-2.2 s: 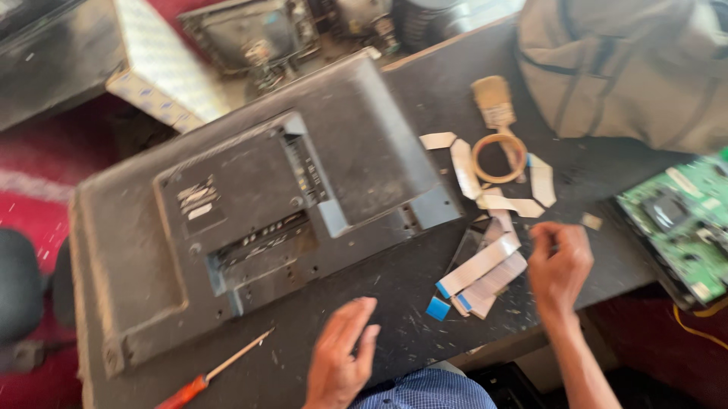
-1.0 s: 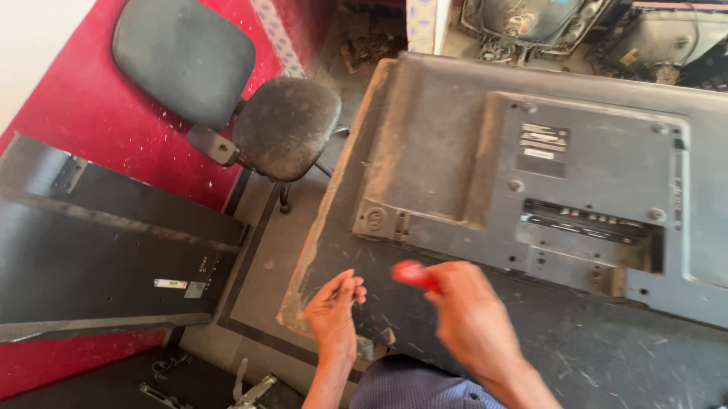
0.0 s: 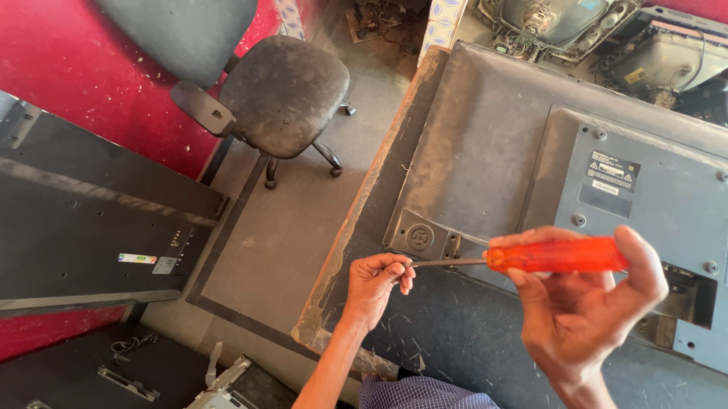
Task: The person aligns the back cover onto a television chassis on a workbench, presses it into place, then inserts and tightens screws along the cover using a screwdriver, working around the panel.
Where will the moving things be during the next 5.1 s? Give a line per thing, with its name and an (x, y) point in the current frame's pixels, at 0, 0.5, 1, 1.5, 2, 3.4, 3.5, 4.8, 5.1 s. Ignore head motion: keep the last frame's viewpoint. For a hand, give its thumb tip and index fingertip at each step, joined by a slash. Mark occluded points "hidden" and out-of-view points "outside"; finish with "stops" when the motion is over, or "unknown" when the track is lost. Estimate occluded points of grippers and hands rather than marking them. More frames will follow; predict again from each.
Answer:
red-handled screwdriver: (526, 258) (500, 220) (458, 202) (453, 204) (446, 206) (458, 215) (457, 213) (447, 215) (439, 215)
small black screw: (408, 265) (410, 237) (406, 233) (406, 233) hidden hidden hidden hidden hidden
left hand: (402, 262)/(409, 258) (410, 249)/(413, 229) (402, 250)/(406, 221) (400, 249)/(406, 222) (417, 249)/(388, 211) (416, 242)/(390, 203) (417, 242)/(387, 200) (418, 241)/(388, 200) (419, 240)/(395, 203)
right hand: (524, 266)/(618, 232) (485, 229)/(567, 202) (447, 211)/(494, 175) (440, 214)/(483, 178) (424, 209)/(456, 149) (424, 211)/(443, 155) (428, 213)/(443, 161) (416, 214)/(431, 160) (412, 218)/(425, 167)

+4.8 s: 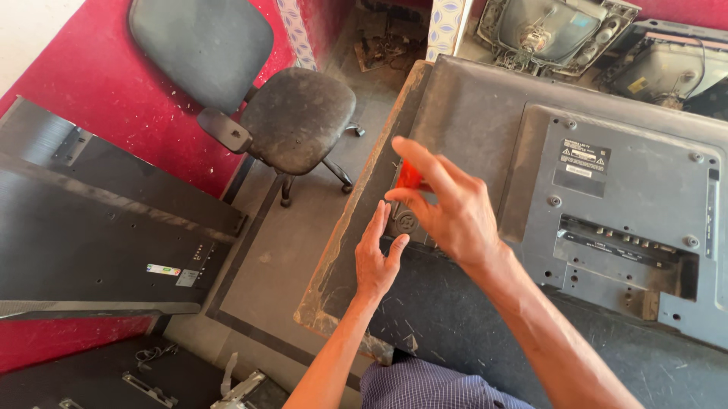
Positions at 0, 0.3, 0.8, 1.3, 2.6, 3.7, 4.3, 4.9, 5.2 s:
red-handled screwdriver: (408, 178) (400, 178) (405, 179) (398, 184) (395, 182) (397, 190) (689, 356) outside outside
left hand: (409, 230)/(381, 195) (410, 229)/(388, 197) (408, 230)/(387, 197) (411, 229)/(391, 196) (407, 230)/(385, 198) (402, 232)/(373, 192) (391, 231)/(367, 198) (661, 210)/(662, 148) (636, 209)/(645, 163)
right hand: (395, 193)/(400, 140) (391, 195)/(395, 146) (392, 189)/(393, 138) (390, 195)/(387, 148) (389, 200)/(386, 156) (394, 205)/(388, 161) (470, 225)/(498, 194) outside outside

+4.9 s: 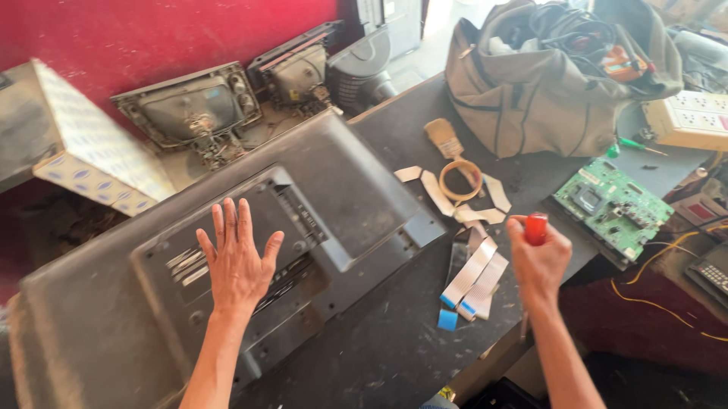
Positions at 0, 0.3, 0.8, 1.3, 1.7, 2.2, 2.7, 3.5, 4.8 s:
red-handled screwdriver: (535, 232) (541, 200) (533, 199) (532, 198) (531, 199) (533, 203) (494, 236) (502, 248) (545, 226)
left hand: (282, 233)/(240, 199) (283, 236)/(256, 204) (280, 243)/(255, 213) (320, 249)/(298, 217) (414, 277)/(412, 230) (430, 267)/(401, 222) (426, 262)/(404, 218) (421, 276)/(424, 261) (441, 267)/(440, 255)
right hand: (511, 218)/(511, 217) (525, 192)/(534, 190) (518, 198)/(534, 203) (519, 196)/(535, 204) (517, 196)/(533, 202) (514, 204)/(521, 207) (473, 240)/(478, 238) (484, 265)/(492, 226) (517, 239)/(607, 190)

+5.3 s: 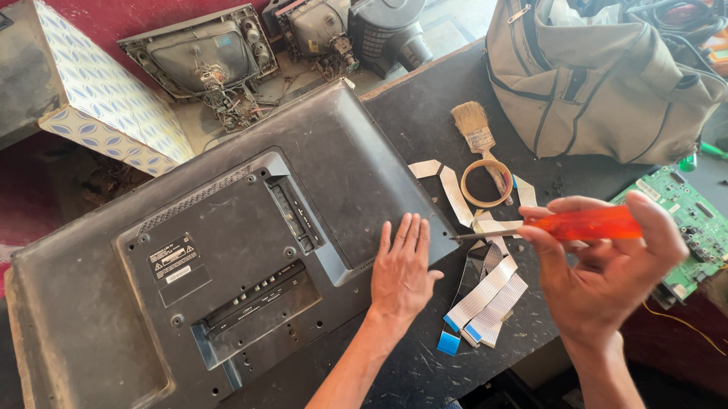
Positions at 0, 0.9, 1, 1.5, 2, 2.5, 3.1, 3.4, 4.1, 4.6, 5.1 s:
red-handled screwdriver: (555, 226) (516, 219) (512, 221) (498, 227) (484, 223) (485, 217) (485, 215) (484, 218) (484, 210) stops
small black screw: (454, 237) (445, 231) (444, 232) (441, 233) (439, 235) stops
right hand: (527, 229)/(624, 207) (494, 221)/(557, 189) (490, 224)/(551, 194) (480, 233)/(527, 203) (475, 230)/(499, 188) (474, 223)/(495, 177) (465, 214)/(492, 162) (463, 220)/(492, 171) (471, 213)/(500, 161) stops

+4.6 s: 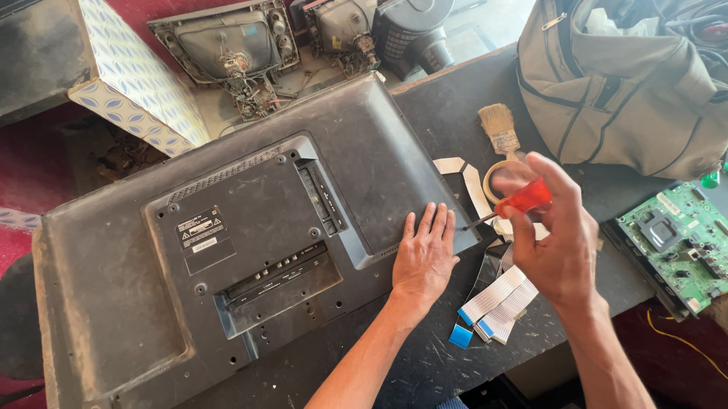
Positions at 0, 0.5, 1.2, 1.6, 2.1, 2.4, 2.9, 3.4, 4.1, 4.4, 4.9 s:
red-handled screwdriver: (514, 203) (514, 199) (510, 202) (512, 198) (508, 196) (505, 199) (516, 209) (606, 204) (585, 206) (429, 324) (364, 335)
left hand: (456, 259)/(450, 210) (456, 260)/(451, 209) (457, 258)/(451, 209) (458, 258)/(452, 209) (456, 260)/(451, 210) (456, 260)/(450, 211) (454, 261)/(447, 210) (451, 264)/(444, 215) (420, 333)/(421, 308) (393, 351)/(392, 330) (322, 359)/(322, 355)
right hand: (500, 205)/(533, 157) (498, 201)/(533, 154) (492, 202)/(532, 156) (499, 201)/(538, 158) (496, 201)/(531, 158) (496, 207)/(524, 166) (501, 214)/(545, 184) (587, 190)/(597, 206) (557, 213)/(571, 227) (410, 335)/(415, 342) (356, 360)/(351, 334)

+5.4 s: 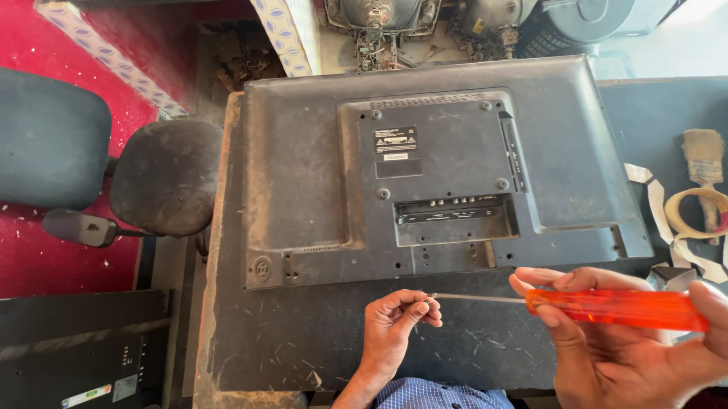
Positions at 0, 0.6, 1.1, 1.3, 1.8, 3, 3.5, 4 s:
red-handled screwdriver: (574, 306) (474, 279) (464, 280) (463, 278) (430, 269) (421, 249) (423, 247) (417, 254)
small black screw: (433, 295) (392, 266) (390, 266) (389, 267) (388, 268) (384, 273) (387, 272) hidden
left hand: (425, 304)/(430, 300) (389, 288)/(385, 280) (389, 290)/(387, 282) (388, 291)/(387, 283) (387, 286)/(383, 277) (394, 246)/(390, 240) stops
right hand: (550, 294)/(682, 280) (459, 279)/(520, 262) (450, 277)/(506, 267) (451, 276)/(505, 265) (418, 278)/(440, 242) (419, 261)/(430, 210) (416, 261)/(433, 207) (403, 272)/(417, 218)

